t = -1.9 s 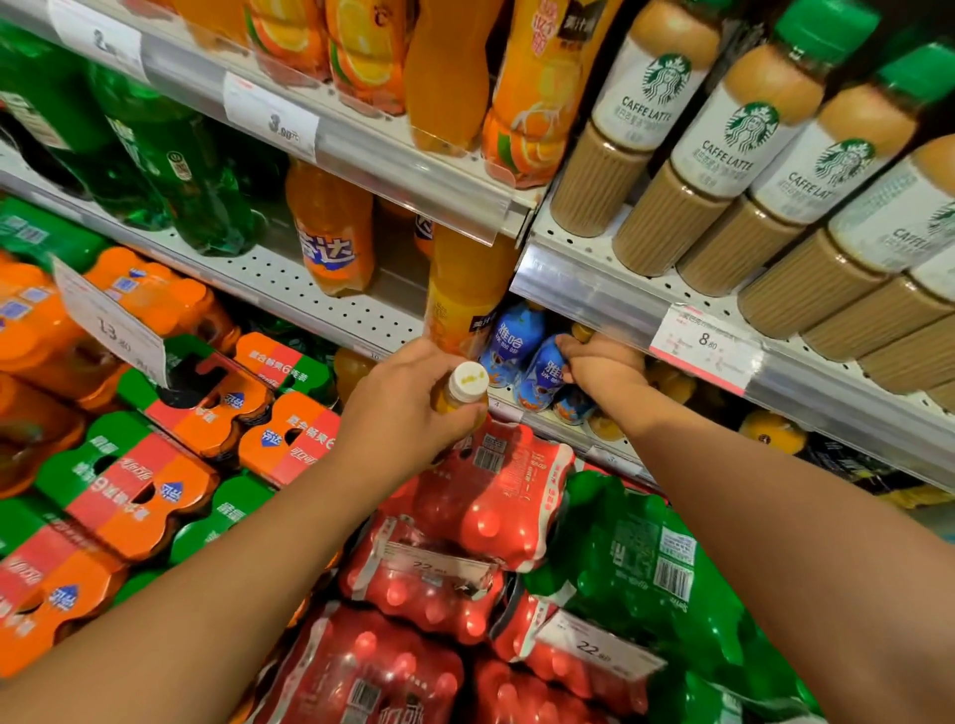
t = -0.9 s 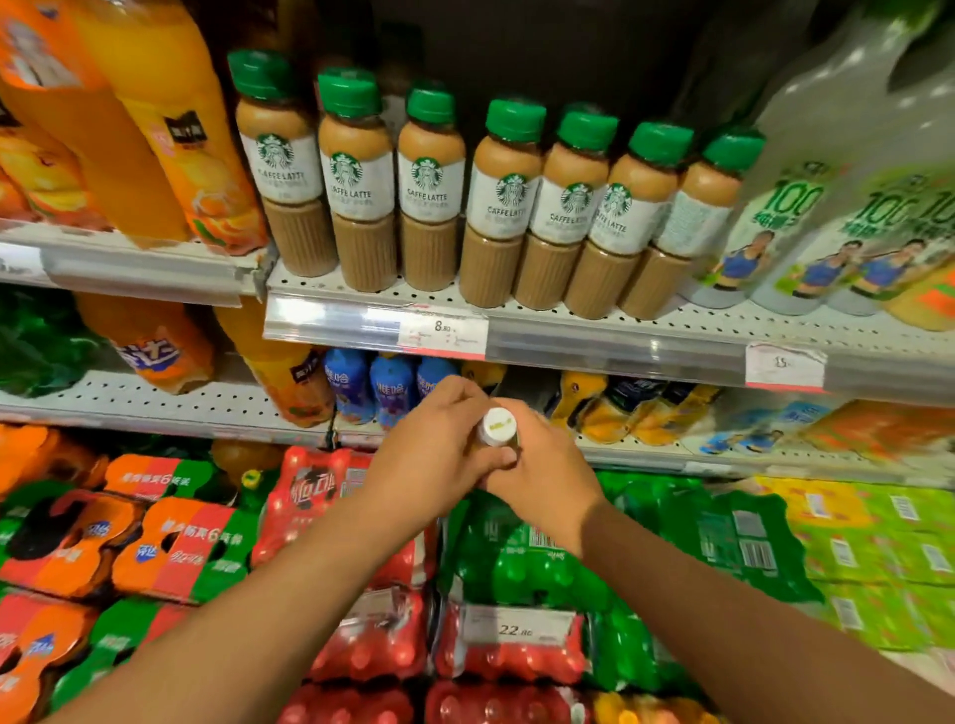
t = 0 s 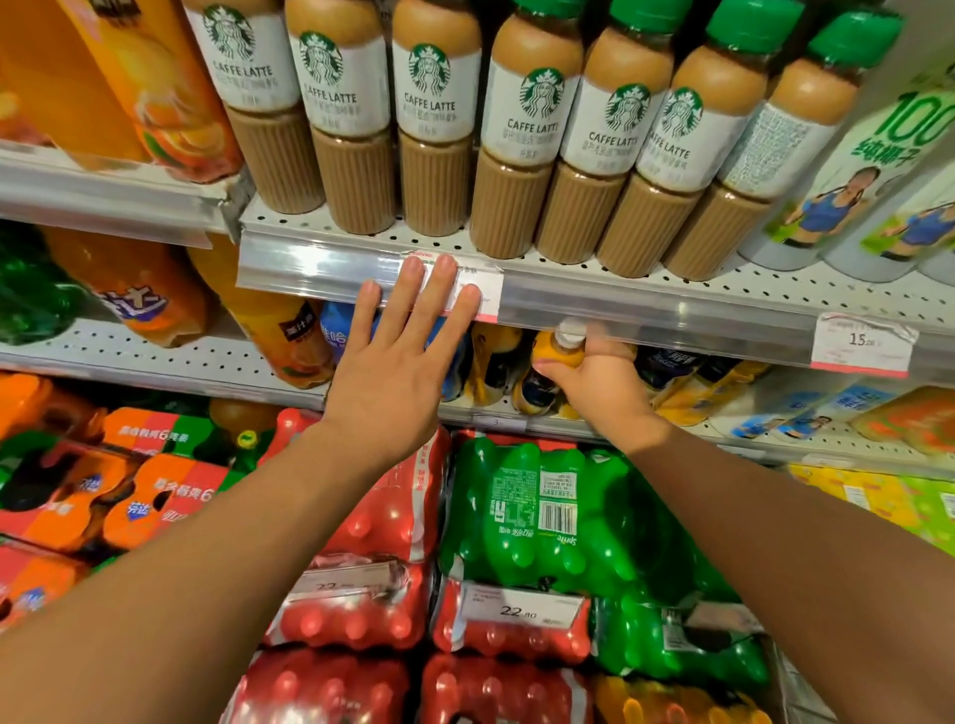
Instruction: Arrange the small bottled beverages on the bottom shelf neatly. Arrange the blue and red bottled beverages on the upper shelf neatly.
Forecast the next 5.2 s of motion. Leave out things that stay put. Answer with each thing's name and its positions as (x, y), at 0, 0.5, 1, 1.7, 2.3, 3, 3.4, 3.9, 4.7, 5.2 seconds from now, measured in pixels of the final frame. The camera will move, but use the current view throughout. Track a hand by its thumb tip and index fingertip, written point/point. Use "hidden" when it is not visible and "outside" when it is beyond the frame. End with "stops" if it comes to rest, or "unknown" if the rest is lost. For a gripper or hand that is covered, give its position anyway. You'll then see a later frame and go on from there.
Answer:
left hand: (413, 381)/(463, 282) (412, 373)/(462, 281) (420, 384)/(461, 282) (486, 340)/(508, 290) unknown
right hand: (535, 362)/(561, 342) (530, 339)/(553, 351) (522, 348)/(549, 356) (897, 371)/(905, 299) unknown

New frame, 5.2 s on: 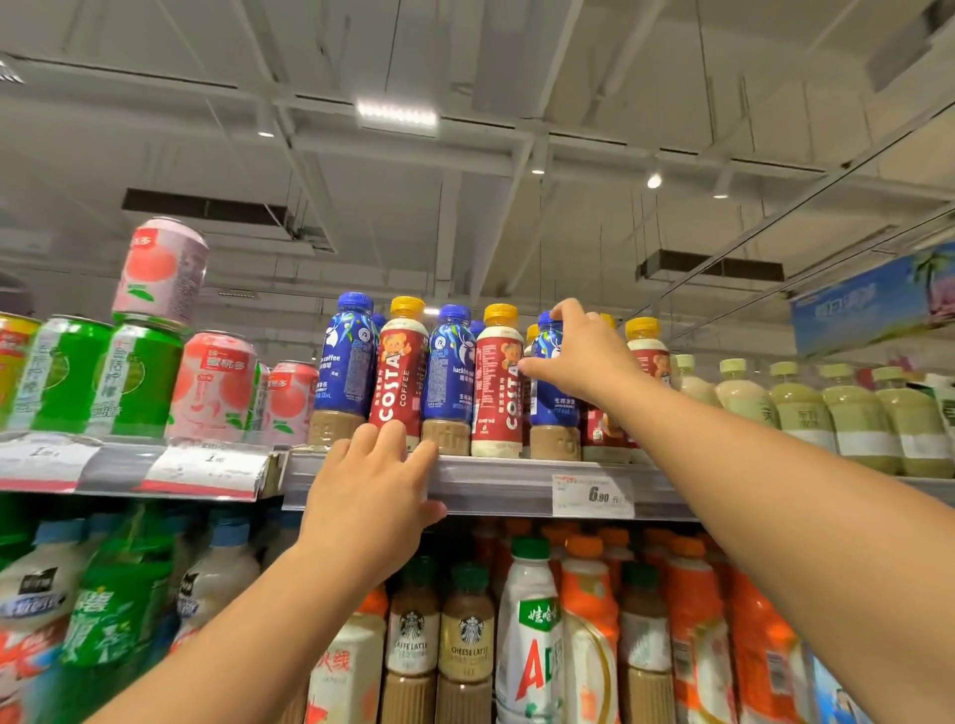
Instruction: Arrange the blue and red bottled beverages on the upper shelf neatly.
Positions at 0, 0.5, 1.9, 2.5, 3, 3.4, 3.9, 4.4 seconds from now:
blue Luckin coffee bottle: (555, 391) (555, 389) (359, 467) (312, 461) (310, 459) (382, 454) (407, 457) (407, 464)
red Costa coffee bottle: (398, 373) (398, 373) (398, 373) (403, 376) (413, 348) (548, 343) (557, 376) (547, 380)
left hand: (449, 504)/(428, 456) (434, 521)/(416, 470) (390, 450)/(372, 438) (333, 442)/(325, 430) (332, 442)/(329, 426) (408, 436)/(395, 435) (425, 433)/(415, 430) (431, 445)/(419, 433)
right hand: (518, 361)/(551, 319) (535, 349)/(553, 305) (404, 320)/(426, 329) (393, 303)/(411, 309) (397, 263)/(424, 257) (540, 258)/(554, 242) (543, 307)/(554, 297) (526, 421)/(554, 313)

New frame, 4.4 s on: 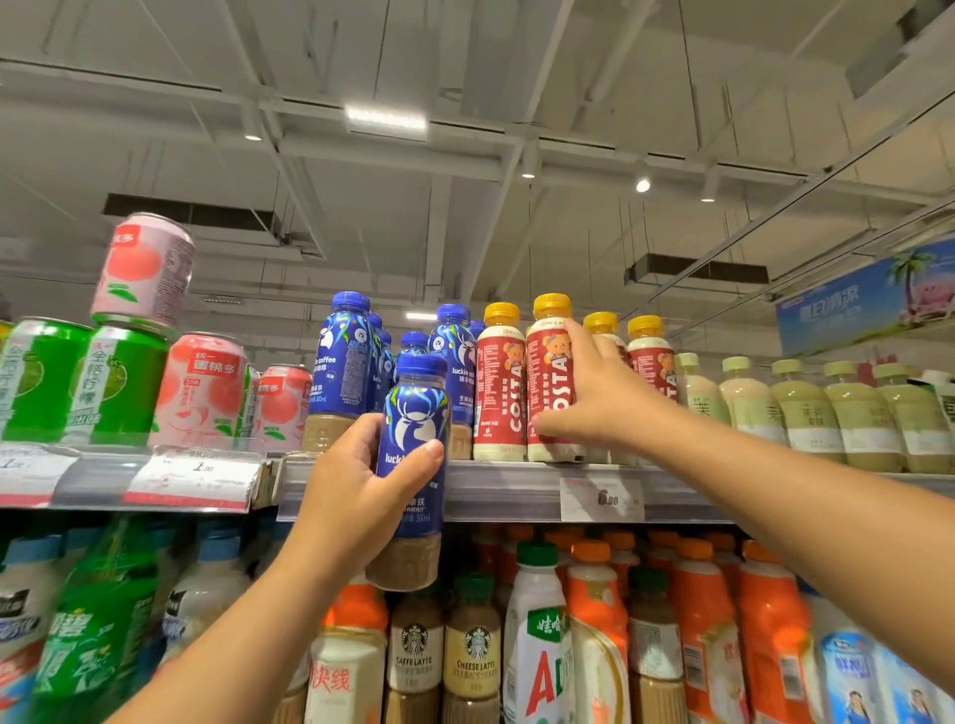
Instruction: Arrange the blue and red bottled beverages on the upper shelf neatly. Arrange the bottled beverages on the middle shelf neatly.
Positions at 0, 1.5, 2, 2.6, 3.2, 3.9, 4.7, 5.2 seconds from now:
blue Luckin coffee bottle: (410, 470) (416, 465) (430, 371) (401, 370) stops
left hand: (437, 450)/(422, 438) (442, 441)/(422, 428) (346, 484)/(332, 433) (335, 497)/(319, 466) (332, 498)/(314, 471) (333, 502)/(315, 470) (349, 677)/(365, 619) (361, 630)/(357, 541)
right hand: (532, 423)/(558, 312) (370, 545)/(419, 444) (385, 427)/(444, 355) (364, 399)/(416, 368) (364, 414)/(420, 378) (360, 425)/(414, 396) (557, 575)/(527, 485) (579, 588)/(531, 484)

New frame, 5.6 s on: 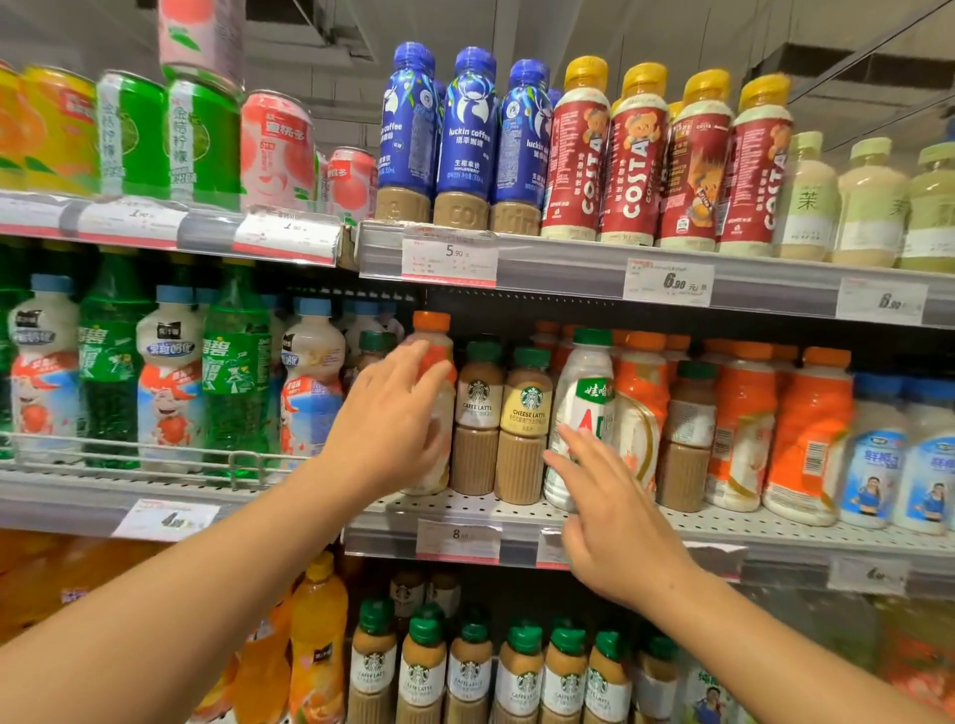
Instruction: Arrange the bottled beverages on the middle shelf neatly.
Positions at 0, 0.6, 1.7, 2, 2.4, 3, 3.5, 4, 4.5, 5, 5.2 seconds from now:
orange and white milk drink bottle: (431, 406) (431, 406) (423, 408) (437, 411) (579, 493) (866, 577) (913, 566) (915, 522) (758, 442) (721, 438) (719, 438)
Starbucks latte bottle: (688, 436) (688, 436) (688, 436) (688, 436) (688, 436) (688, 436) (703, 443) (769, 447) (629, 460) (588, 485) (594, 486)
left hand: (431, 426)/(440, 366) (550, 408)/(553, 342) (442, 354)/(424, 305) (472, 372)/(462, 320) (642, 422)/(627, 350) (940, 450)/(869, 406) (725, 417)/(702, 367) (790, 378)/(755, 349) (668, 391)/(646, 366) (622, 414)/(601, 388) (631, 415)/(606, 391)
right hand: (573, 516)/(543, 445) (586, 457)/(579, 401) (559, 433)/(601, 354) (570, 442)/(591, 373) (561, 501)/(593, 398) (873, 565)/(865, 511) (925, 548)/(896, 497) (908, 515)/(918, 435) (751, 432)/(757, 388) (710, 434)/(740, 382) (690, 479)/(748, 426)

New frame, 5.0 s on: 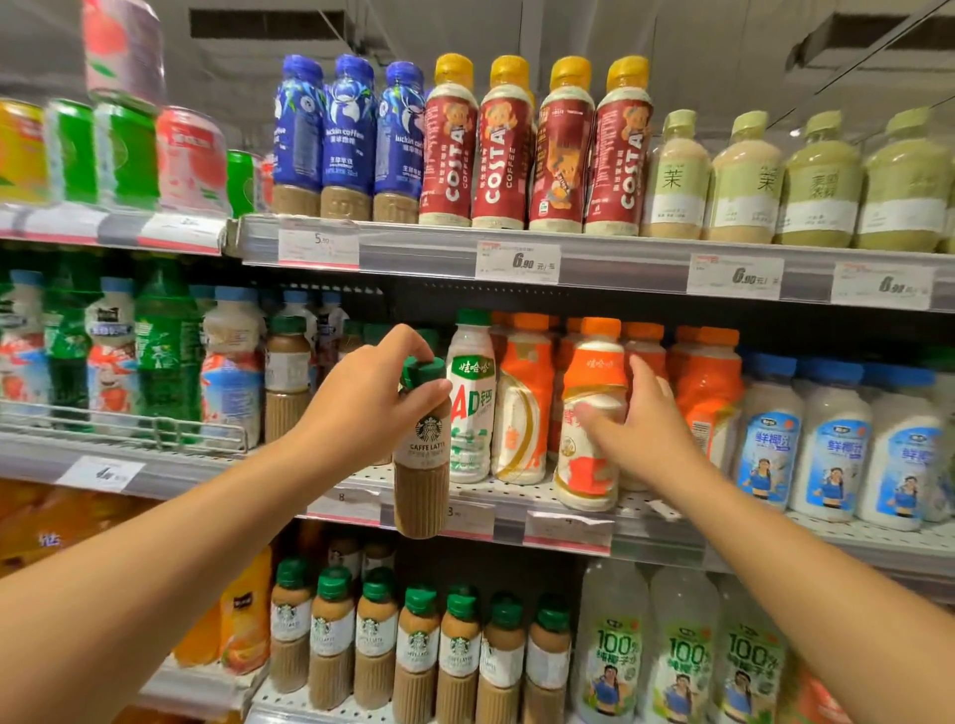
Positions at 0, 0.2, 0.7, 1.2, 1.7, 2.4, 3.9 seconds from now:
orange and white milk drink bottle: (592, 415) (593, 414) (583, 408) (583, 402) stops
Starbucks latte bottle: (422, 448) (426, 449) (441, 455) (455, 478) (380, 510) (294, 391) (324, 388)
left hand: (449, 383)/(432, 360) (457, 384)/(438, 362) (470, 387)/(451, 361) (478, 407)/(460, 384) (416, 422)/(389, 407) (251, 487)/(251, 417) (230, 498)/(253, 437)
right hand: (573, 409)/(621, 361) (559, 453)/(626, 404) (558, 455)/(603, 439) (558, 452)/(605, 444) (358, 542)/(412, 463) (279, 393)/(336, 356) (303, 441)/(355, 418)

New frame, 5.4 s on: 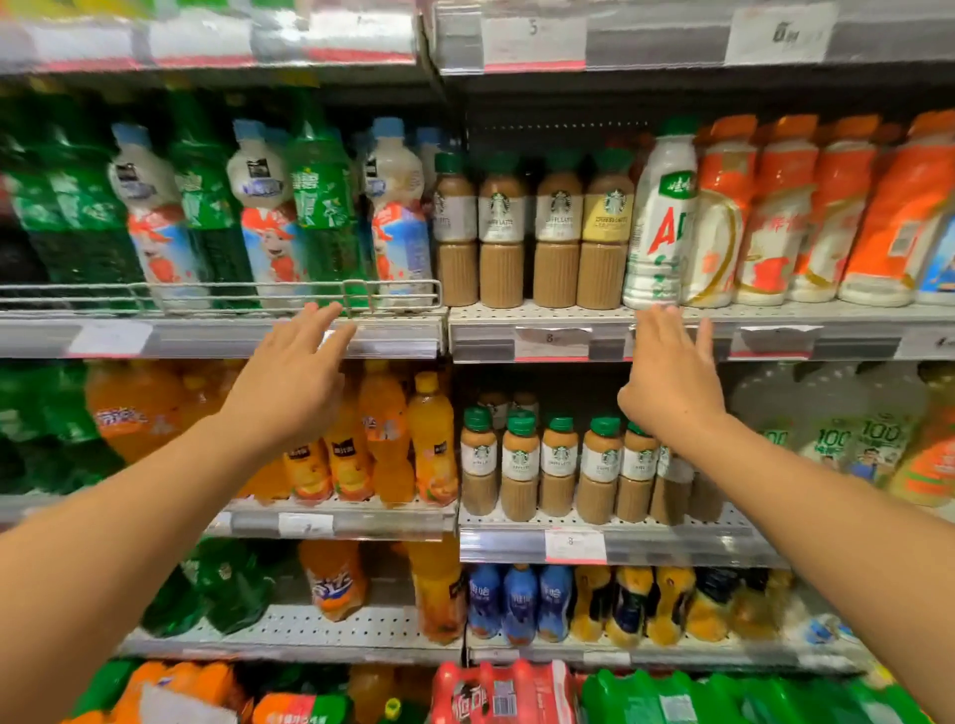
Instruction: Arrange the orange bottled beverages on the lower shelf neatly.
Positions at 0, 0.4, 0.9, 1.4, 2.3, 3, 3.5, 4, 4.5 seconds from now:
Minute Maid orange juice bottle: (306, 455) (306, 455) (306, 455) (306, 455) (306, 455) (265, 459) (221, 477) (208, 543) (191, 545)
orange Fanta bottle: (386, 433) (386, 433) (386, 433) (386, 433) (386, 433) (388, 434) (373, 440) (216, 466) (140, 435)
left hand: (332, 375)/(343, 317) (206, 390)/(238, 328) (210, 407)/(232, 328) (186, 490)/(195, 437) (191, 406)/(163, 405) (186, 422)/(171, 411) (104, 450)/(90, 429) (52, 514)/(36, 498) outside
right hand: (632, 385)/(640, 305) (393, 377)/(359, 302) (398, 402)/(373, 330) (404, 419)/(383, 339) (359, 399)/(392, 357) (370, 383)/(397, 378) (357, 392)/(377, 396) (182, 417)/(207, 409) (90, 398)/(135, 382)

